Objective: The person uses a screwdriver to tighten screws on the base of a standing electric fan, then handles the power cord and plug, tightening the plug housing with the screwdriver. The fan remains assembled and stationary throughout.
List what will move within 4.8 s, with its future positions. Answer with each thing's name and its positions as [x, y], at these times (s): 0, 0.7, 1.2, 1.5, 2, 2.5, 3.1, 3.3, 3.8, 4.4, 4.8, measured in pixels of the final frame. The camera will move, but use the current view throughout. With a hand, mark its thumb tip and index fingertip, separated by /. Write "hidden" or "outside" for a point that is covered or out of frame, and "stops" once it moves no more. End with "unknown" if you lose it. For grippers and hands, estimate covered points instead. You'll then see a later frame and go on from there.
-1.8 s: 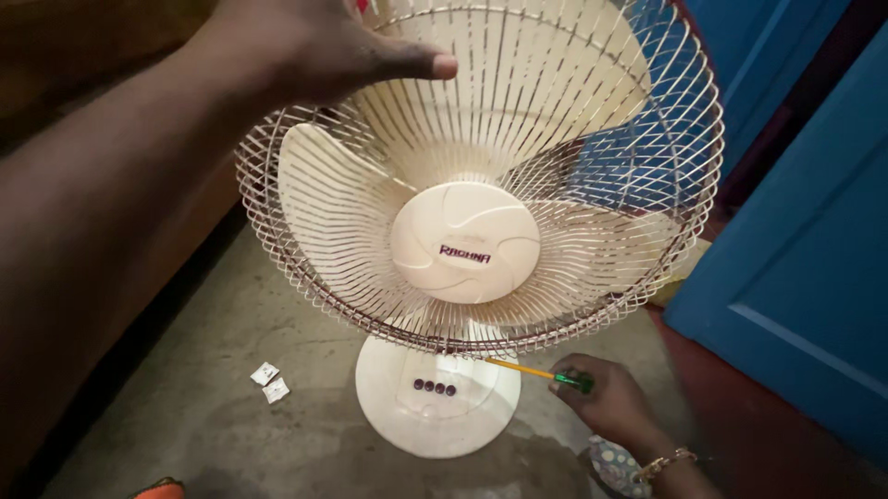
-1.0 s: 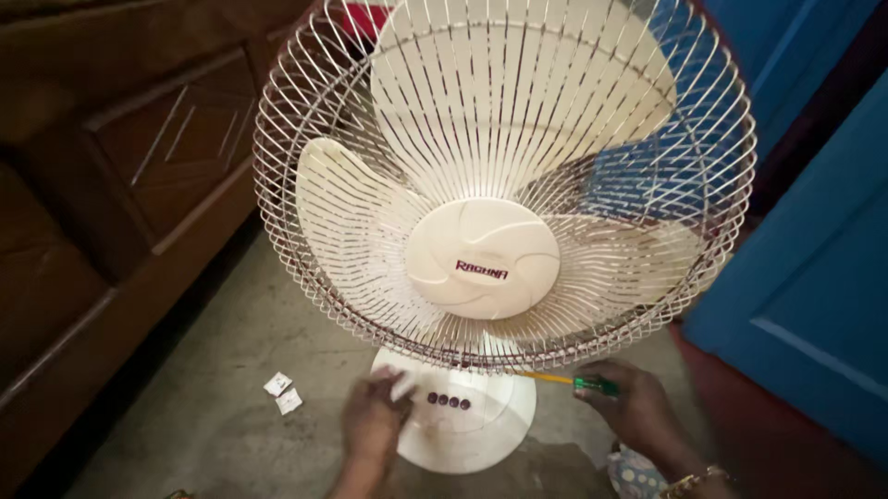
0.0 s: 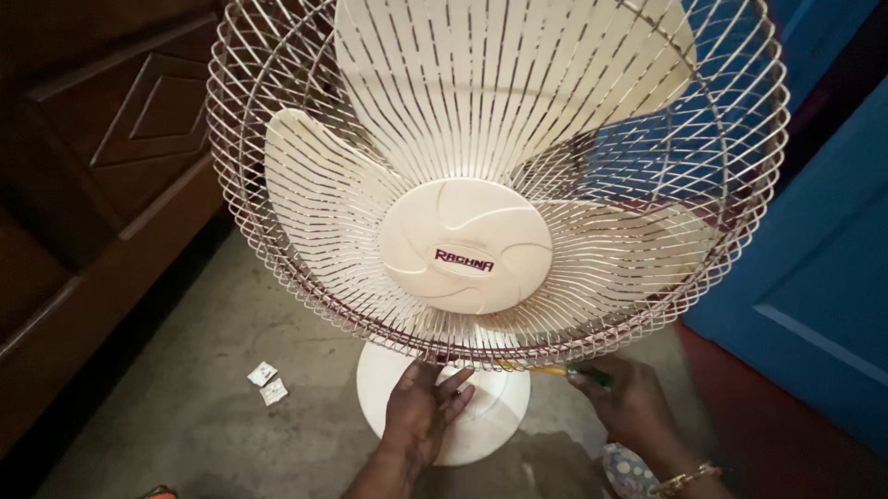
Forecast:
left hand: [430, 361]/[442, 353] [438, 360]/[446, 347] [441, 360]/[450, 360] [447, 364]/[449, 354] [446, 363]/[446, 353] [449, 364]/[449, 358] [442, 362]/[450, 357] [445, 364]/[453, 350] [451, 361]/[449, 354] [450, 363]/[452, 354] [444, 360]/[445, 348]
right hand: [572, 378]/[578, 364] [576, 385]/[578, 367] [578, 382]/[580, 376] [578, 394]/[586, 377] [580, 387]/[582, 380] [572, 380]/[576, 361] [579, 388]/[584, 374] [581, 379]/[584, 366] [579, 379]/[578, 363] [571, 368]/[598, 382] [585, 398]/[585, 385]

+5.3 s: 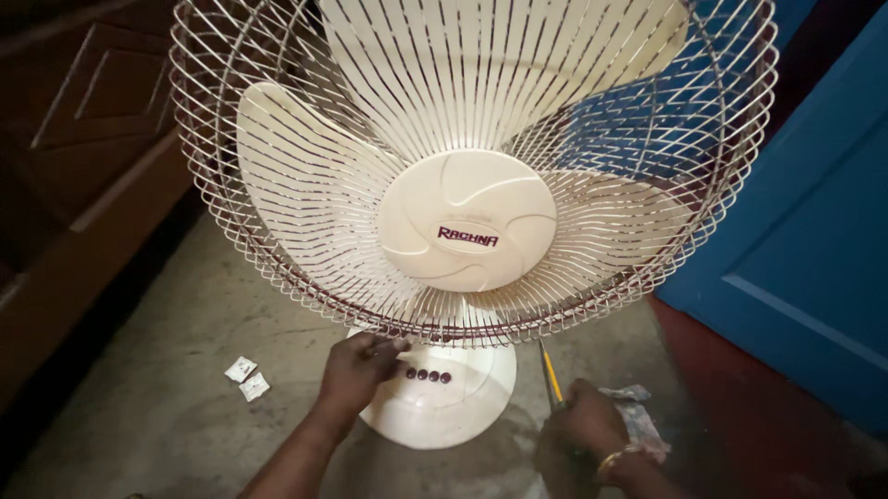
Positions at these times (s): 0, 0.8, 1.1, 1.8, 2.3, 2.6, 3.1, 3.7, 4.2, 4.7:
white electric fan: [468, 222] [483, 230] [480, 227] [468, 202] [454, 178] [439, 186] [433, 214] [542, 222] [651, 179] [594, 177]
green and yellow screwdriver: [554, 385] [564, 417] stops
left hand: [396, 348]/[401, 348] [382, 418]/[350, 348] [381, 419]/[354, 347] [383, 422]/[358, 349] [388, 403]/[371, 328] [413, 407]/[374, 325] [462, 446]/[378, 349] [354, 346]/[330, 307] [279, 295]/[274, 290] [323, 352]/[327, 334]
right hand: [558, 418]/[573, 405] [443, 441]/[491, 372] [445, 443]/[496, 382] [445, 439]/[496, 379] [460, 443]/[507, 381] [504, 420]/[514, 394] [627, 255]/[619, 259] [453, 406]/[476, 356] [436, 443]/[471, 374] [444, 409]/[473, 363]

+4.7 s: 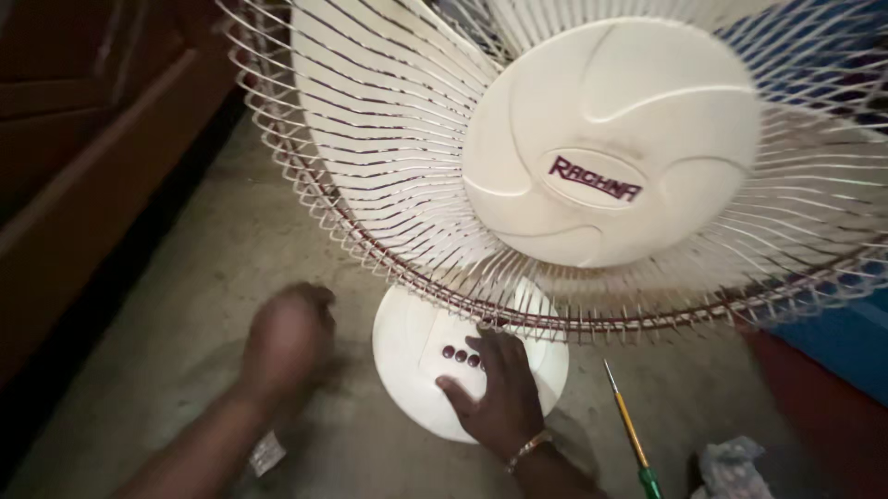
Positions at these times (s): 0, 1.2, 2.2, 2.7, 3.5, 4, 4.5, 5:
white electric fan: [608, 147] [476, 188] stops
black power cord: hidden [395, 412] [367, 420] [356, 428] [385, 431] [390, 438] [382, 438] [385, 424]
white plug housing half: [266, 453] [266, 453] [266, 453] [266, 453] [264, 438] [381, 472] [392, 482] [394, 474]
white plug housing half: [228, 407] [228, 407] [228, 407] [228, 407] [250, 415] [362, 455] [368, 470] [373, 459]
left hand: [321, 318]/[326, 301] [376, 465]/[376, 462] outside outside [260, 425]/[256, 406] [371, 457]/[363, 435] [370, 493]/[358, 460] [353, 453]/[356, 439]
right hand: [441, 382]/[473, 336] [569, 414]/[556, 418] [491, 452]/[478, 464] [502, 436]/[499, 441] [531, 441]/[537, 429] [519, 455]/[521, 429] outside/[461, 488] outside/[463, 488]

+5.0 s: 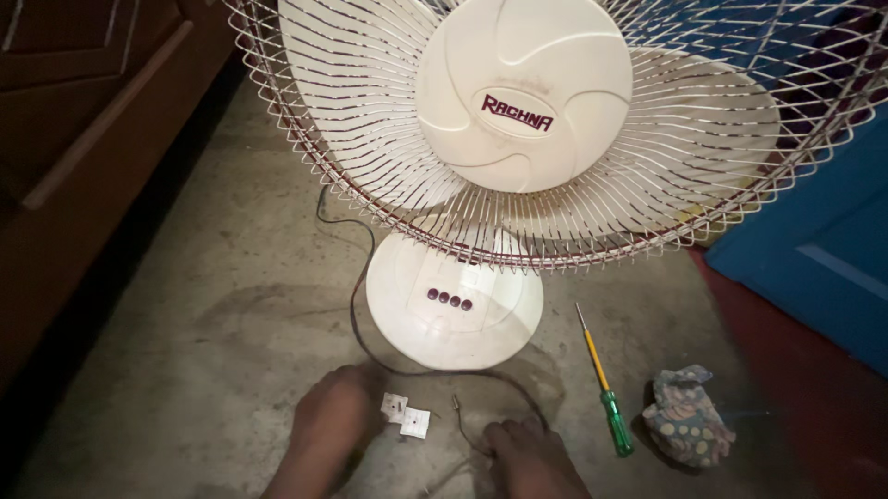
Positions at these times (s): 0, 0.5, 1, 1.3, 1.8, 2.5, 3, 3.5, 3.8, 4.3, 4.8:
black power cord: [404, 373] [403, 366] [403, 366] [403, 366] [403, 366] [403, 366] [403, 366] [410, 364] [391, 353] stops
white plug housing half: [415, 423] [415, 423] [484, 428] [476, 417] [465, 400] [416, 416] [416, 416] [422, 415] [440, 394] [461, 391] [466, 387]
white plug housing half: [394, 408] [392, 403] [406, 411] [406, 411] [395, 416] [381, 422] hidden hidden hidden hidden hidden
left hand: [371, 401]/[372, 388] [376, 409]/[389, 385] [489, 446]/[489, 404] [487, 444]/[497, 410] [460, 419]/[463, 385] [365, 422]/[377, 401] [375, 409]/[380, 390] [403, 403]/[416, 392] [432, 413]/[441, 384] [461, 414]/[467, 382] [462, 408]/[474, 376]
right hand: [496, 468]/[484, 436] [478, 448]/[488, 406] [501, 407]/[473, 404] [498, 407]/[486, 417] [502, 396]/[467, 397] [506, 429]/[494, 424] [502, 431]/[488, 412] [438, 493]/[437, 488] [476, 417]/[478, 411] [467, 414]/[473, 402] [473, 406]/[478, 396]

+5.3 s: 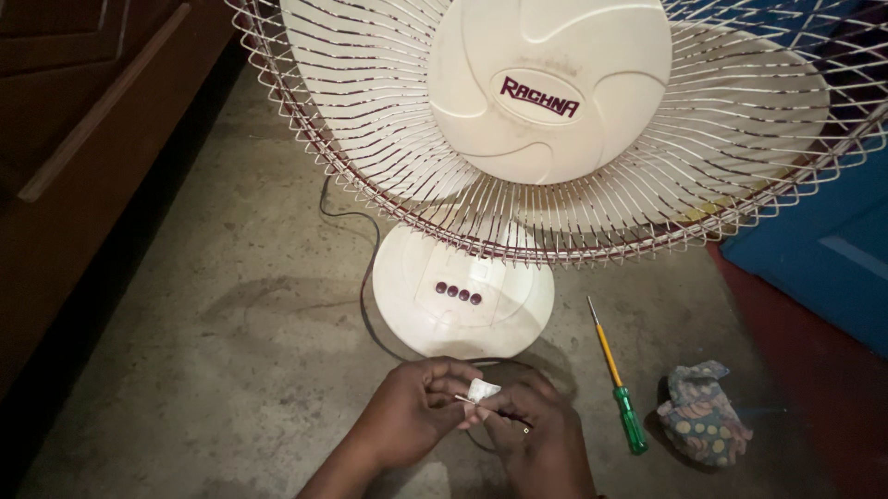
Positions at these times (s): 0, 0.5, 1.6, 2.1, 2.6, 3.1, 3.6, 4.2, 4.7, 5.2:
white plug housing half: [481, 391] [447, 406] [459, 436] [483, 425] [480, 419] [481, 424] stops
left hand: [467, 409]/[479, 379] [430, 405]/[447, 385] [438, 431]/[457, 415] [473, 427]/[480, 414] [475, 421]/[479, 401] [478, 424]/[485, 410] [479, 423]/[479, 391] [483, 416]/[483, 402] [488, 415]/[481, 404] [480, 418]/[479, 399]
right hand: [483, 416]/[483, 414] [518, 394]/[523, 385] [527, 407]/[530, 400] [492, 413]/[495, 401] [488, 413]/[490, 405] stops

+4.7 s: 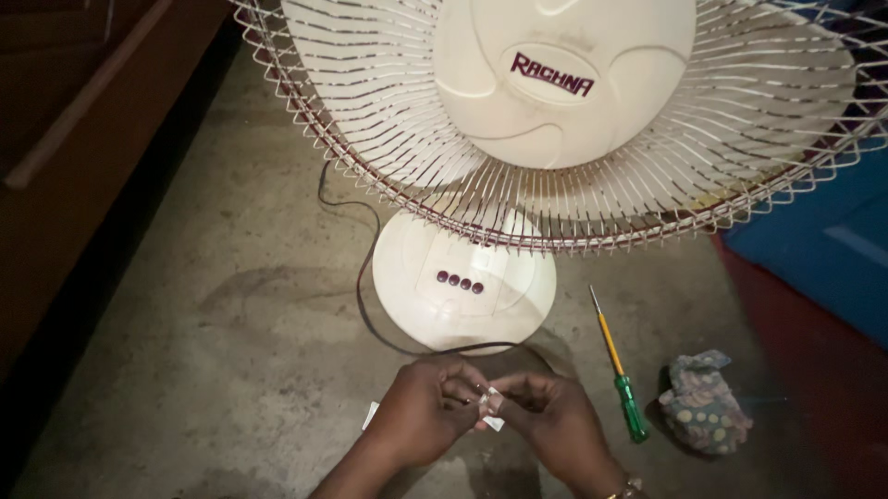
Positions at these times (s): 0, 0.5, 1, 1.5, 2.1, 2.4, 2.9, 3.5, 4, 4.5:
left hand: [491, 408]/[484, 397] [483, 410]/[482, 391] [480, 405]/[481, 371] [480, 412]/[483, 375] [479, 411]/[474, 388] [485, 394]/[480, 383] stops
right hand: [490, 405]/[485, 398] [489, 405]/[489, 395] [492, 401]/[489, 395] [489, 403]/[483, 393] [488, 403]/[483, 392] [499, 396]/[493, 382] stops

